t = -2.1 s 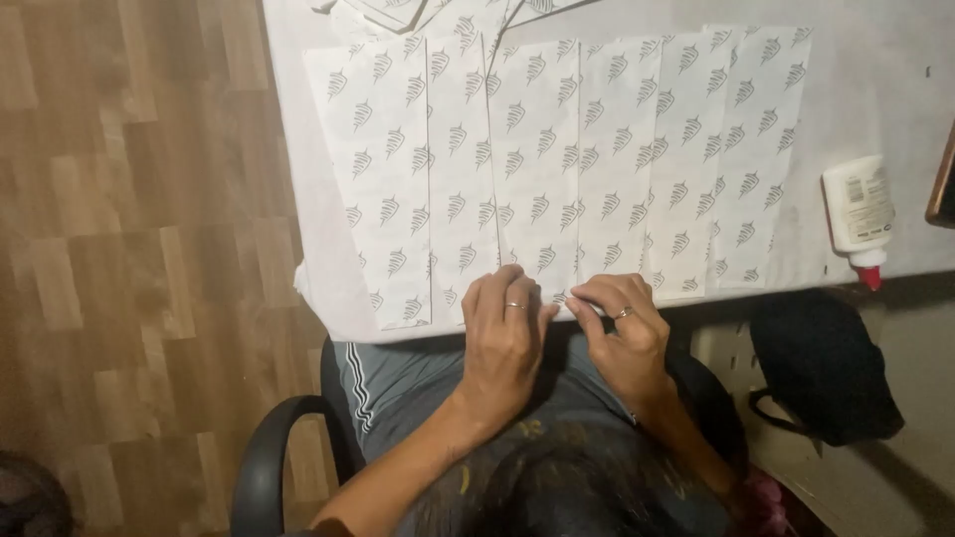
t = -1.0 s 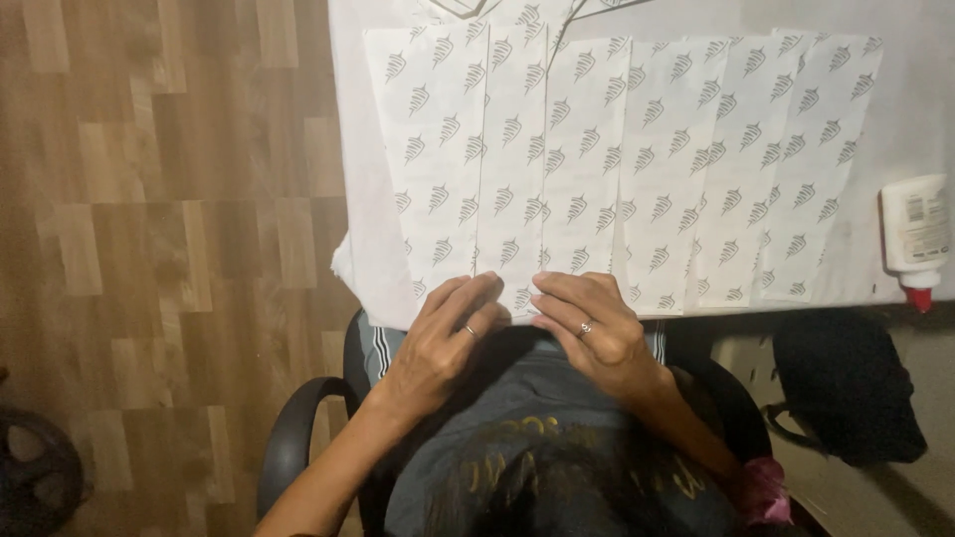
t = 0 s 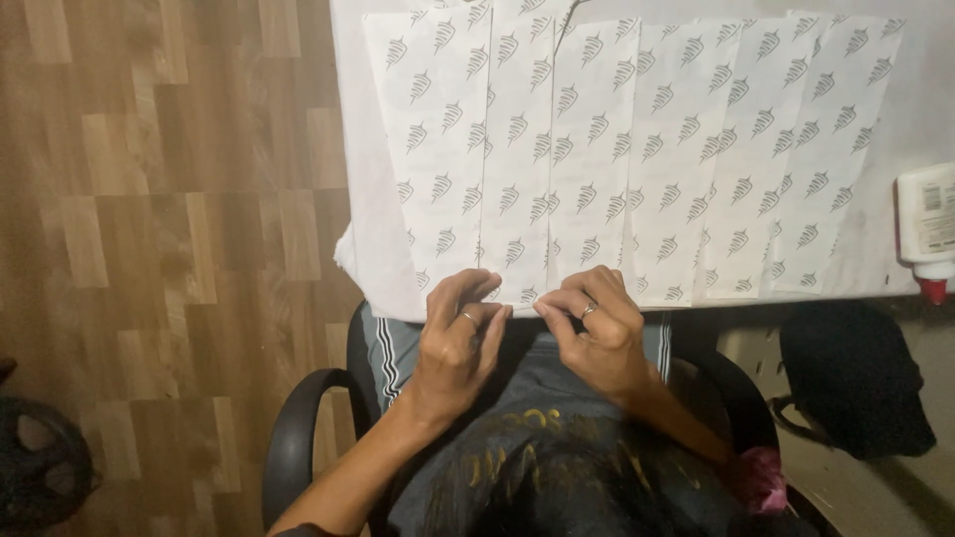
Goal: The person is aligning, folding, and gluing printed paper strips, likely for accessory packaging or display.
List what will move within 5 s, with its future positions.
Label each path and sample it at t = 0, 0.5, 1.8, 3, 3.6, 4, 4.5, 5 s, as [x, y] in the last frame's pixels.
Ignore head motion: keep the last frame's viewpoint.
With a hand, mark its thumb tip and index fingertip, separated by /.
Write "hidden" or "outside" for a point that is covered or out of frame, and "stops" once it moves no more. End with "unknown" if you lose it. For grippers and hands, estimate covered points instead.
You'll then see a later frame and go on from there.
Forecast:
leaf-printed paper strip: [433, 152] [433, 152] [438, 161] [434, 166] [433, 175] [429, 168] stops
left hand: [507, 307]/[497, 311] [494, 303]/[495, 303] [432, 314]/[428, 303] [428, 304]/[417, 295] [425, 303]/[416, 286] [408, 296]/[387, 278] [493, 328]/[498, 316] [500, 327]/[511, 316]
right hand: [537, 297]/[543, 302] [537, 295]/[534, 296] [463, 309]/[459, 301] [459, 300]/[461, 290] [451, 307]/[463, 293] [505, 312]/[512, 286] [534, 326]/[529, 314] [550, 322]/[547, 307]

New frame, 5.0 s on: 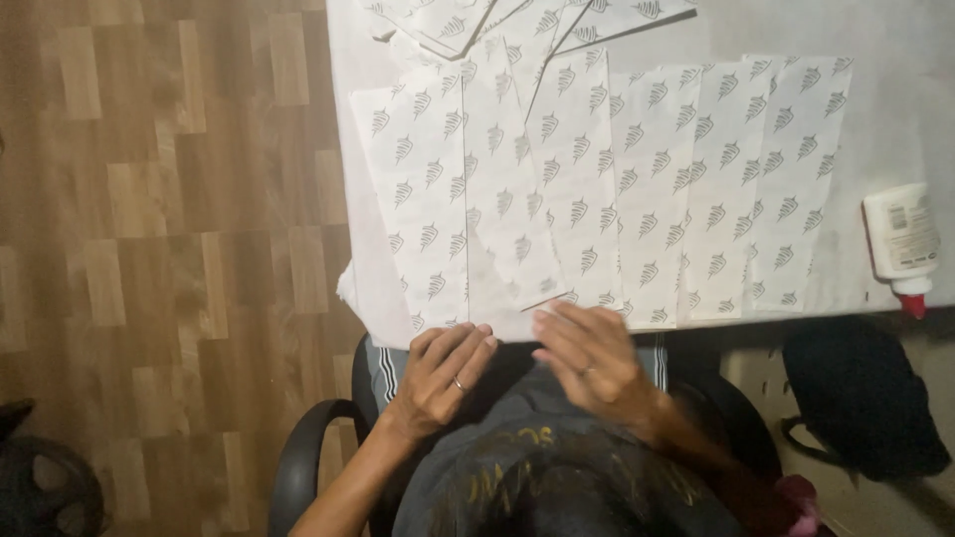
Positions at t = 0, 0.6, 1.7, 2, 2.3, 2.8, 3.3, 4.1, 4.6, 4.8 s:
leaf-printed paper strip: [418, 206] [418, 206] [418, 206] [418, 206] [418, 206] [418, 206] [445, 180] hidden hidden hidden
leaf-printed paper strip: [724, 191] [724, 191] [724, 191] [724, 191] [724, 191] [724, 191] [699, 215] hidden hidden hidden
leaf-printed paper strip: [797, 185] [797, 185] [797, 185] [797, 185] [797, 185] [796, 180] [724, 232] hidden hidden hidden
stack of folded printed strips: hidden hidden hidden hidden hidden hidden hidden [548, 201] [584, 224] [578, 237]
left hand: [488, 352]/[498, 341] [524, 277]/[561, 242] [510, 341]/[510, 340] [499, 345]/[498, 346] [506, 342]/[497, 337] [426, 262]/[399, 257] [468, 208]/[397, 174] [508, 233]/[434, 176] [549, 246]/[509, 199] [546, 234]/[483, 179]
right hand: [538, 347]/[533, 332] [578, 288]/[577, 269] [557, 338]/[541, 333] [587, 342]/[564, 334] [574, 332]/[581, 332] [748, 219]/[832, 189] [735, 206]/[751, 203] [569, 238]/[602, 182] [631, 232]/[621, 202] [633, 254]/[615, 228]

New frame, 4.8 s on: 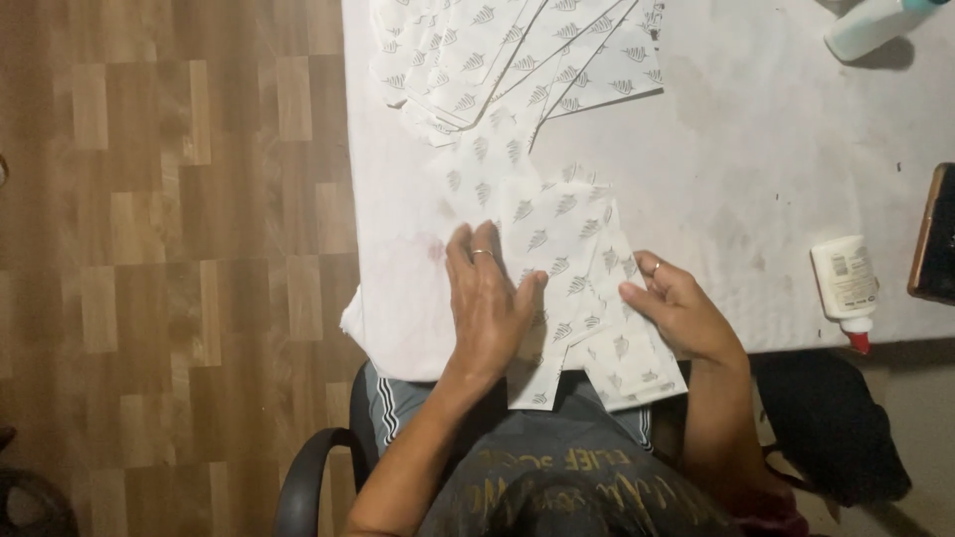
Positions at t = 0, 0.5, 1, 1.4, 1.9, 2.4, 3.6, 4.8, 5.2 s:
stack of folded printed strips: [567, 276] [583, 262] [551, 246] [529, 250] [546, 263] [575, 273] [611, 347] hidden hidden
pile of leaf-printed paper strips: [500, 57] [500, 57] [500, 57] [500, 57] [500, 57] [500, 57] [500, 57] [500, 57] [528, 39]
left hand: [539, 274]/[484, 225] [557, 276]/[518, 231] [518, 229]/[498, 196] [513, 231]/[485, 194] [443, 268]/[355, 188] [528, 286]/[496, 217] [778, 430]/[722, 452] [473, 61]/[445, 94] [510, 98]/[434, 19]
right hand: [616, 291]/[600, 267] [587, 286]/[603, 254] [633, 280]/[630, 268] [612, 354]/[630, 287] [669, 274]/[671, 274] [644, 284]/[687, 246] [750, 397]/[791, 420] unknown

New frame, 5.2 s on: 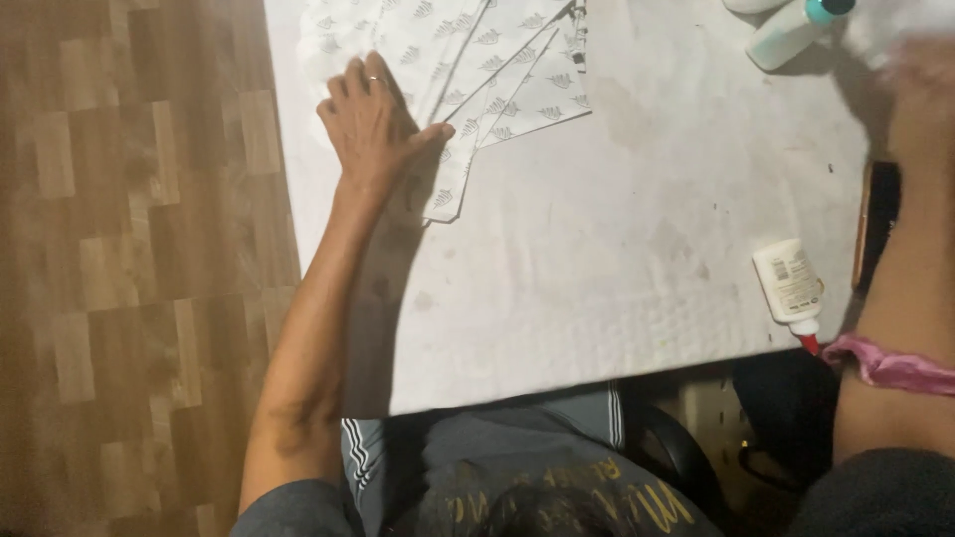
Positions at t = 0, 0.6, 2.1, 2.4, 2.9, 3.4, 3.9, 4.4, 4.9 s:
pile of leaf-printed paper strips: [448, 78] [489, 130] [520, 226] stops
leaf-printed paper strip: hidden hidden [671, 250] [681, 243] [681, 240] [680, 241] [676, 245] [719, 236] [733, 234]
left hand: [452, 127]/[368, 57] [477, 180]/[433, 149] [665, 374]/[668, 367] [672, 364]/[672, 358] [668, 353]/[660, 359] [655, 352]/[662, 358] [640, 360]/[660, 359] [609, 340]/[615, 339] [592, 349]/[596, 322]

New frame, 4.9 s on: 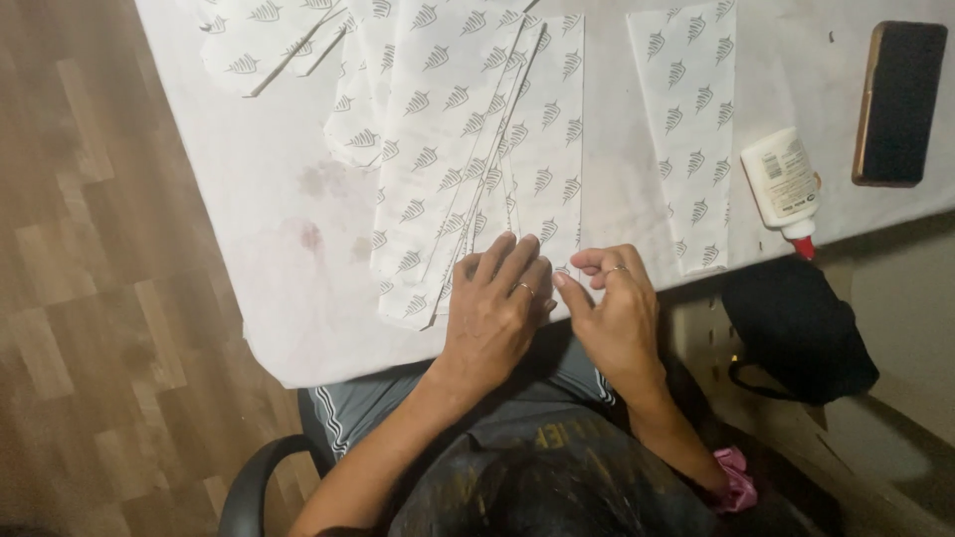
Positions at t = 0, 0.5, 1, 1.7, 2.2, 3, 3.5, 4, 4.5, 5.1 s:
pile of leaf-printed paper strips: [448, 157] [448, 157] [448, 157] [448, 157] [448, 157] [448, 157] [449, 148] [475, 149] [469, 149] [354, 85]
leaf-printed paper strip: [549, 157] [559, 165] [587, 157] [589, 154] [587, 155] [625, 148] [634, 149] stops
left hand: [546, 296]/[546, 264] [555, 298]/[545, 265] [609, 301]/[611, 292] [614, 294]/[607, 295] [592, 283]/[611, 284] [586, 293]/[594, 280] [478, 234]/[398, 198] [478, 229]/[419, 190] [471, 202]/[423, 187] [320, 86]/[350, 90]
right hand: [560, 276]/[579, 265] [568, 272]/[594, 238] [632, 254]/[642, 245] [622, 287]/[631, 285] [629, 284]/[638, 275] [659, 260]/[676, 259] [515, 264]/[531, 241] [494, 246]/[543, 193] [489, 235]/[524, 186] [498, 221]/[514, 175]

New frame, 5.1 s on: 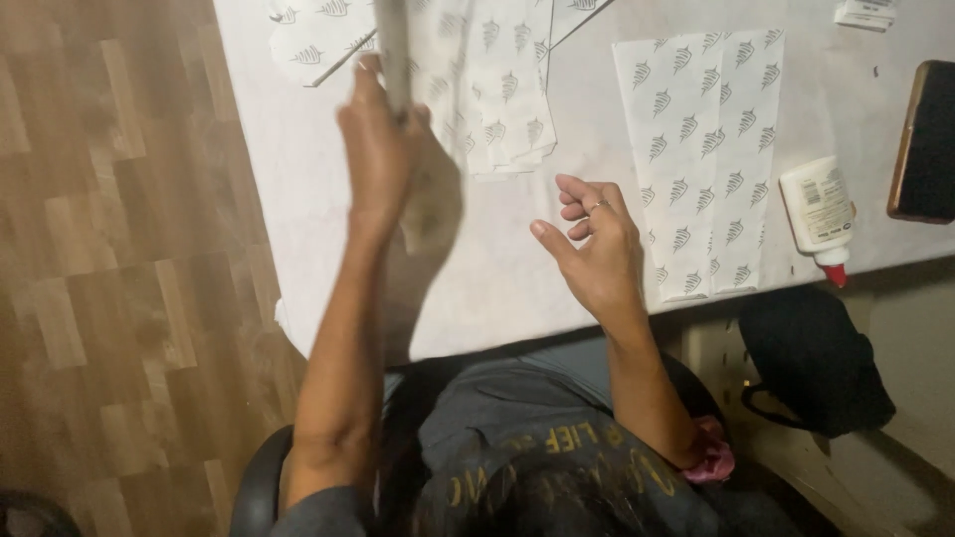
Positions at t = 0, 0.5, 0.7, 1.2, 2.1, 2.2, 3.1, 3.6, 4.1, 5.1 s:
pile of leaf-printed paper strips: [410, 82] [401, 92] [408, 105] [408, 105] [408, 105] [408, 105] [408, 105] [412, 98] [290, 83] [316, 94]
leaf-printed paper strip: hidden [356, 26] [360, 48] [602, 168] [600, 164] [601, 163] [600, 172] [602, 175] [598, 175] [617, 170]
left hand: [383, 81]/[408, 87] [331, 44]/[334, 46] [334, 49]/[336, 69] [596, 261]/[552, 207] [629, 311]/[623, 308] [630, 307]/[621, 307] [533, 140]/[468, 136] [495, 112]/[491, 123] [328, 37]/[239, 36] [550, 221]/[558, 214]
right hand: [539, 224]/[557, 180] [546, 220]/[556, 188] [552, 215]/[559, 187] [622, 240]/[639, 223] [635, 307]/[636, 303] [636, 304]/[637, 303] stops

